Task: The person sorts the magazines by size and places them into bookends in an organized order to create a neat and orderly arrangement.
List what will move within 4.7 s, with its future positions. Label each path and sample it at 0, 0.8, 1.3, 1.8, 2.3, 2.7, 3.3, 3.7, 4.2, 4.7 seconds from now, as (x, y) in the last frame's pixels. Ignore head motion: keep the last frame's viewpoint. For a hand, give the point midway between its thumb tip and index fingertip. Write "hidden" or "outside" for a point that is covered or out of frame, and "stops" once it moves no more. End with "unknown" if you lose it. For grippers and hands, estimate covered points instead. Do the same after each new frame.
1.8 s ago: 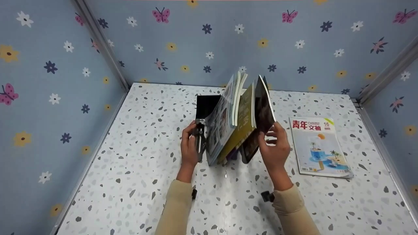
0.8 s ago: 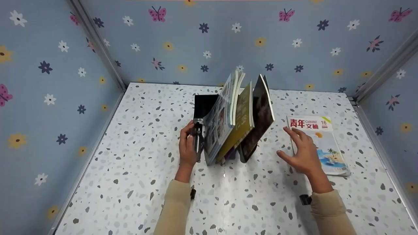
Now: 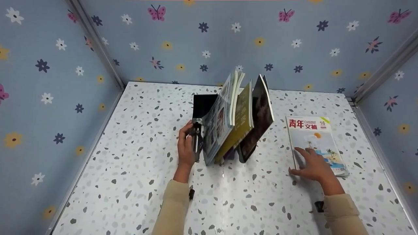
magazine with white illustrated front cover, red title and dark back cover: (316, 146) (316, 146) (317, 145) (318, 145) (317, 145) (318, 145) (320, 143) (320, 142) (319, 139) (320, 127)
right hand: (287, 156) (290, 156) (291, 153) (291, 152) (291, 147) (293, 144) (298, 140) (301, 138) (309, 138) (318, 131)

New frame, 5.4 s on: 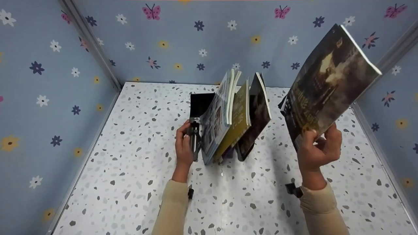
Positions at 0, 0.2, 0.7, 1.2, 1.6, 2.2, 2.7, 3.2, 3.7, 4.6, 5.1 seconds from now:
magazine with white illustrated front cover, red title and dark back cover: (324, 86) (332, 77) (327, 75) (307, 79) (300, 80) (300, 84) (295, 94) (278, 103) (267, 112) (256, 124) (254, 132)
right hand: (317, 124) (318, 125) (304, 126) (292, 126) (284, 129) (284, 129) (280, 127) (271, 132) (265, 136) (258, 145) (255, 143)

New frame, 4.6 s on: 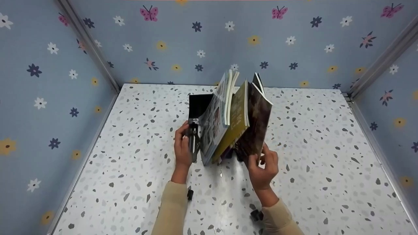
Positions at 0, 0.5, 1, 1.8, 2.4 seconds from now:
magazine with white illustrated front cover, red title and dark back cover: (255, 125) (253, 133) (253, 135) (254, 134) (251, 122)
right hand: (256, 146) (254, 144) (256, 140) (254, 139) (250, 136)

